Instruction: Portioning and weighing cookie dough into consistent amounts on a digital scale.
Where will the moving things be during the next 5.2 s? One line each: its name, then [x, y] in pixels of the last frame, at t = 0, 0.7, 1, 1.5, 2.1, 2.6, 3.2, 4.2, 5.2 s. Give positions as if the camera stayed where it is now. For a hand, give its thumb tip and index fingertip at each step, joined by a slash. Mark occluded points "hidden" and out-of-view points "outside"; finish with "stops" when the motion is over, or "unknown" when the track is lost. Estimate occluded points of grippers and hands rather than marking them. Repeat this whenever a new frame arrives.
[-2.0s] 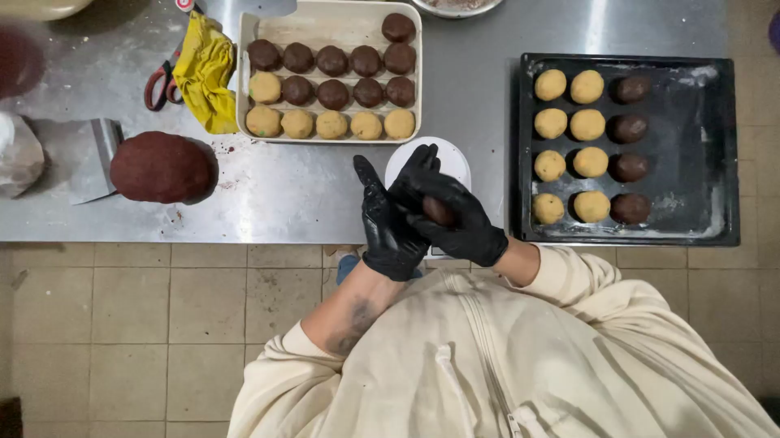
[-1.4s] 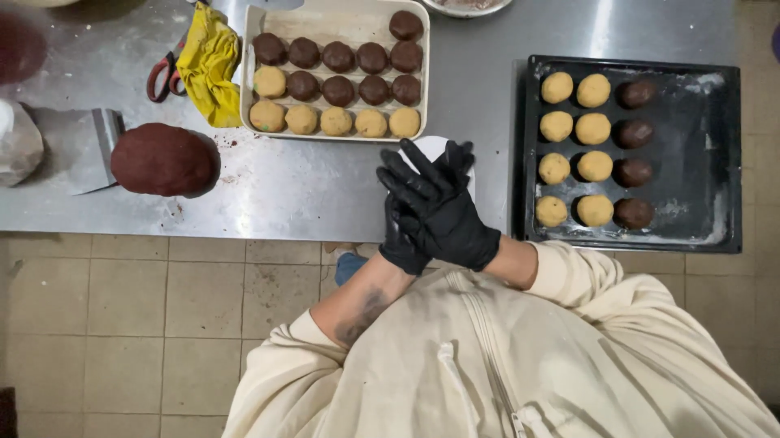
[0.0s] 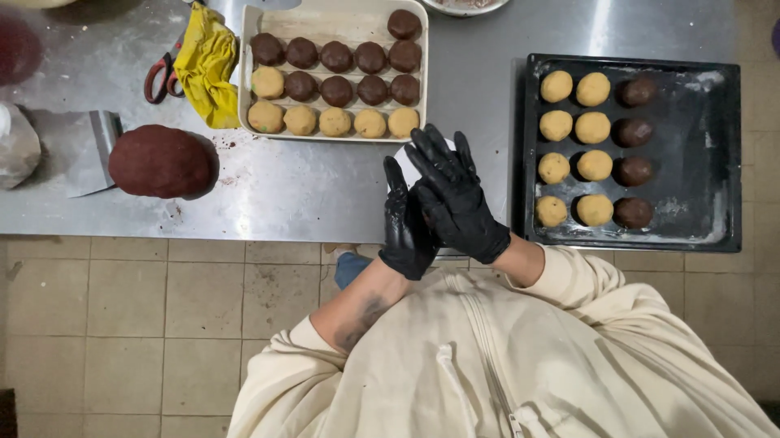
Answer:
chocolate dough ball: [427, 227] [415, 233] [408, 215] [432, 121] [447, 40] [451, 40] [458, 41] hidden hidden
large mound of red-brown dough: [161, 162] [161, 162] [161, 162] [161, 162] [161, 162] [161, 162] [235, 183] [359, 193] [359, 193]
white digital kitchen scale: [433, 189] [433, 189] [433, 189] [433, 189] [433, 189] [433, 189] [433, 189] [433, 189] [513, 181]
left hand: [399, 188]/[399, 152] [370, 166]/[438, 150] [356, 164]/[423, 146] [335, 171]/[380, 152] [296, 205]/[331, 194] [218, 200]/[221, 186] [219, 211]/[218, 197] [327, 210]/[321, 191] [435, 200]/[438, 189]
right hand: [421, 190]/[409, 149] [436, 224]/[402, 214] [424, 197]/[410, 161] [427, 139]/[430, 95] [440, 37]/[455, 28] [436, 59]/[438, 44] [297, 198]/[301, 167] [494, 201]/[490, 184] [492, 246]/[540, 199]

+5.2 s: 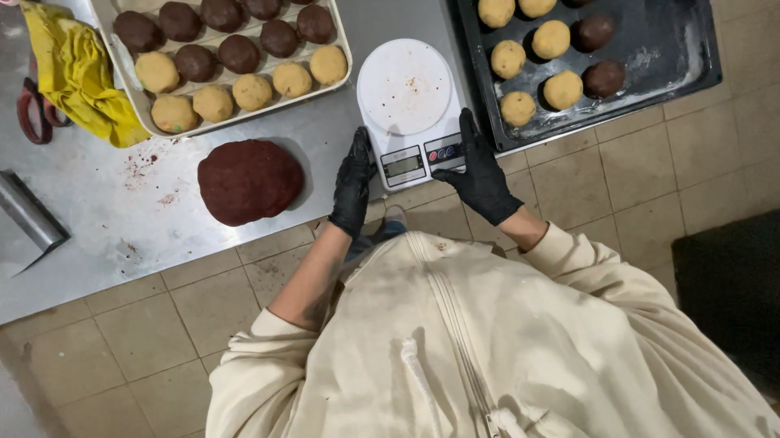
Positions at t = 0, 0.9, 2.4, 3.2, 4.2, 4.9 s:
large mound of red-brown dough: [250, 181] [250, 181] [237, 169] [228, 168] [217, 185] [208, 186]
white digital kitchen scale: [412, 112] [385, 124] [334, 115] stops
red-brown dough portion: hidden hidden hidden [329, 153] [382, 93] [377, 90]
left hand: [359, 148]/[363, 131] [342, 193]/[341, 173] [280, 182]/[272, 136] [298, 206]/[278, 133] [292, 208]/[263, 159] [279, 203]/[261, 172]
right hand: [434, 179]/[467, 112] [417, 159]/[445, 100] [292, 193]/[287, 150] [326, 154]/[327, 131] [395, 96]/[393, 82] [419, 81]/[420, 65]

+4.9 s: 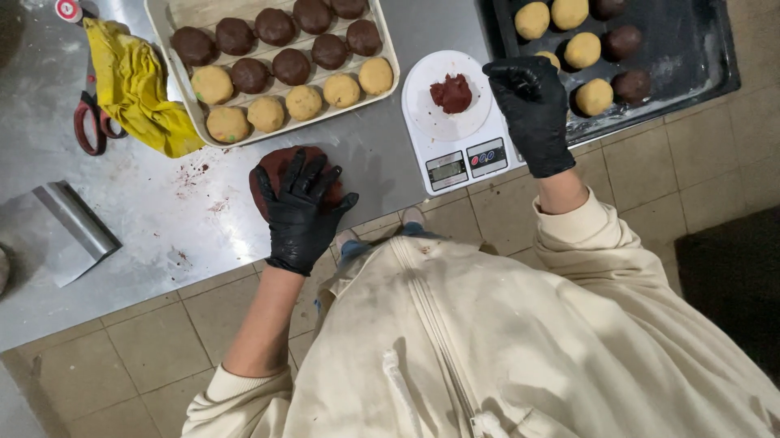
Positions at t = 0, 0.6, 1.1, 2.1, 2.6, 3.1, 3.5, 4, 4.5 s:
large mound of red-brown dough: [295, 185] [262, 187] stops
red-brown dough portion: [451, 94] [442, 86] [436, 89] [425, 89] stops
small scrap of red-brown dough: hidden hidden [462, 73] [382, 116] [427, 128] [401, 126] [381, 125] [375, 125] [367, 133]
left hand: [350, 203]/[335, 173] [437, 127]/[439, 85] [432, 103]/[427, 69] [367, 115]/[376, 101] [409, 121]/[417, 123] [381, 116]/[394, 110] [365, 121]/[380, 116] [357, 114]/[379, 121] [348, 121]/[373, 129]
right hand: [494, 84]/[497, 69] [443, 103]/[449, 80] [457, 84]/[468, 71] [476, 85]/[476, 67] [426, 137]/[420, 114] [437, 96]/[431, 69] [474, 79]/[470, 50] [498, 72]/[492, 51] [478, 78]/[470, 58]

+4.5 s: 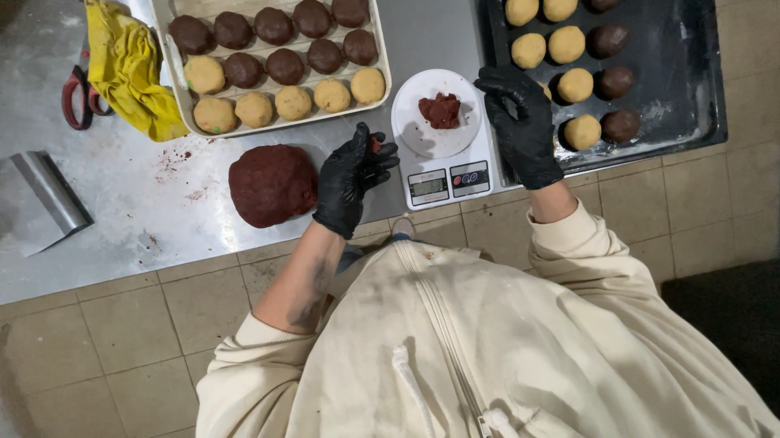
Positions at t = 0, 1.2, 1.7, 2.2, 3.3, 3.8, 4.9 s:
red-brown dough portion: [439, 111] [439, 111] [439, 111] [441, 111] [445, 109] [445, 109] [447, 85]
small scrap of red-brown dough: [375, 144] hidden hidden hidden hidden [282, 167] hidden
left hand: [358, 130]/[381, 140] [448, 114]/[443, 105] [444, 114]/[439, 112] [420, 112]/[422, 116] [296, 154]/[309, 139] [295, 161]/[291, 134] [250, 170]/[272, 158]
right hand: [489, 103]/[483, 83] [452, 113]/[454, 98] [449, 116]/[453, 99] [455, 109]/[458, 93] [502, 100]/[493, 73] [500, 101]/[493, 79] [443, 94]/[437, 75]

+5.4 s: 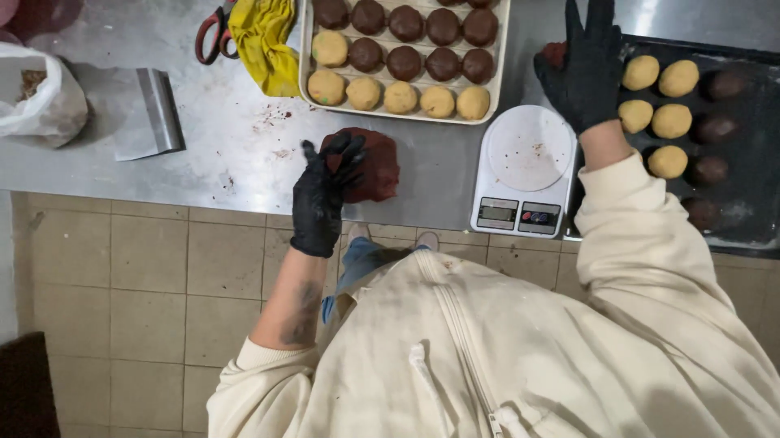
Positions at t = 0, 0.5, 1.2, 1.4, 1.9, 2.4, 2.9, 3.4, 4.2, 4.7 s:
large mound of red-brown dough: [360, 164] [356, 160] [341, 162] [346, 163] [344, 137] stops
red-brown dough portion: [555, 56] [532, 44] stops
red-brown dough portion: hidden hidden [416, 163] [448, 161] [478, 157] [471, 166] [499, 147] [513, 140] [516, 154] [506, 147]
small scrap of red-brown dough: hidden hidden hidden hidden hidden [433, 158] [432, 164] [435, 177] [424, 173] [426, 168]
left hand: [320, 156]/[324, 132] [381, 165]/[383, 132] [380, 166]/[382, 136] [368, 162]/[378, 144] [373, 154]/[378, 130] [444, 168]/[457, 157] [435, 156]/[448, 150] [438, 157]/[449, 166] [417, 148]/[436, 162] [420, 140]/[439, 156]
right hand: [540, 62]/[573, 1] [390, 188]/[374, 134] [410, 182]/[414, 154] [438, 180]/[441, 155] [468, 174]/[467, 144] [454, 176]/[463, 151] [489, 160]/[494, 122] [501, 146]/[522, 111] [508, 186]/[540, 128] [504, 166]/[521, 133]

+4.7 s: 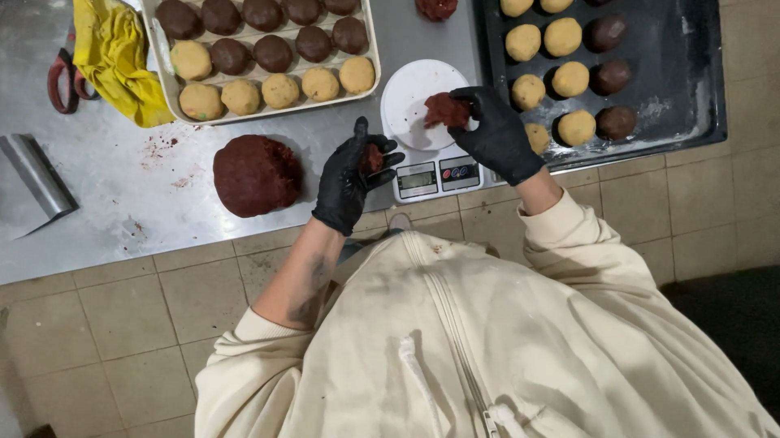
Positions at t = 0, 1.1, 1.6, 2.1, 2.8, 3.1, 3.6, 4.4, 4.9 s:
red-brown dough portion: [446, 111] [415, 105] stops
small scrap of red-brown dough: [372, 158] [403, 137] [396, 138] [404, 152] [384, 143] [367, 141] [383, 137] [401, 156] [402, 154]
left hand: [357, 132]/[382, 141] [403, 105]/[416, 105] [399, 103]/[414, 102] [416, 118]/[425, 122] [390, 118]/[398, 107] [365, 116]/[375, 105] [376, 117]/[390, 104] [405, 129]/[416, 117] [405, 126]/[420, 121]
right hand: [450, 131]/[457, 92] [454, 110]/[462, 70] [447, 118]/[442, 75] [431, 136]/[429, 91] [435, 110]/[443, 83] [432, 113]/[411, 80] [448, 102]/[448, 76] [421, 139]/[413, 116] [427, 138]/[417, 117]

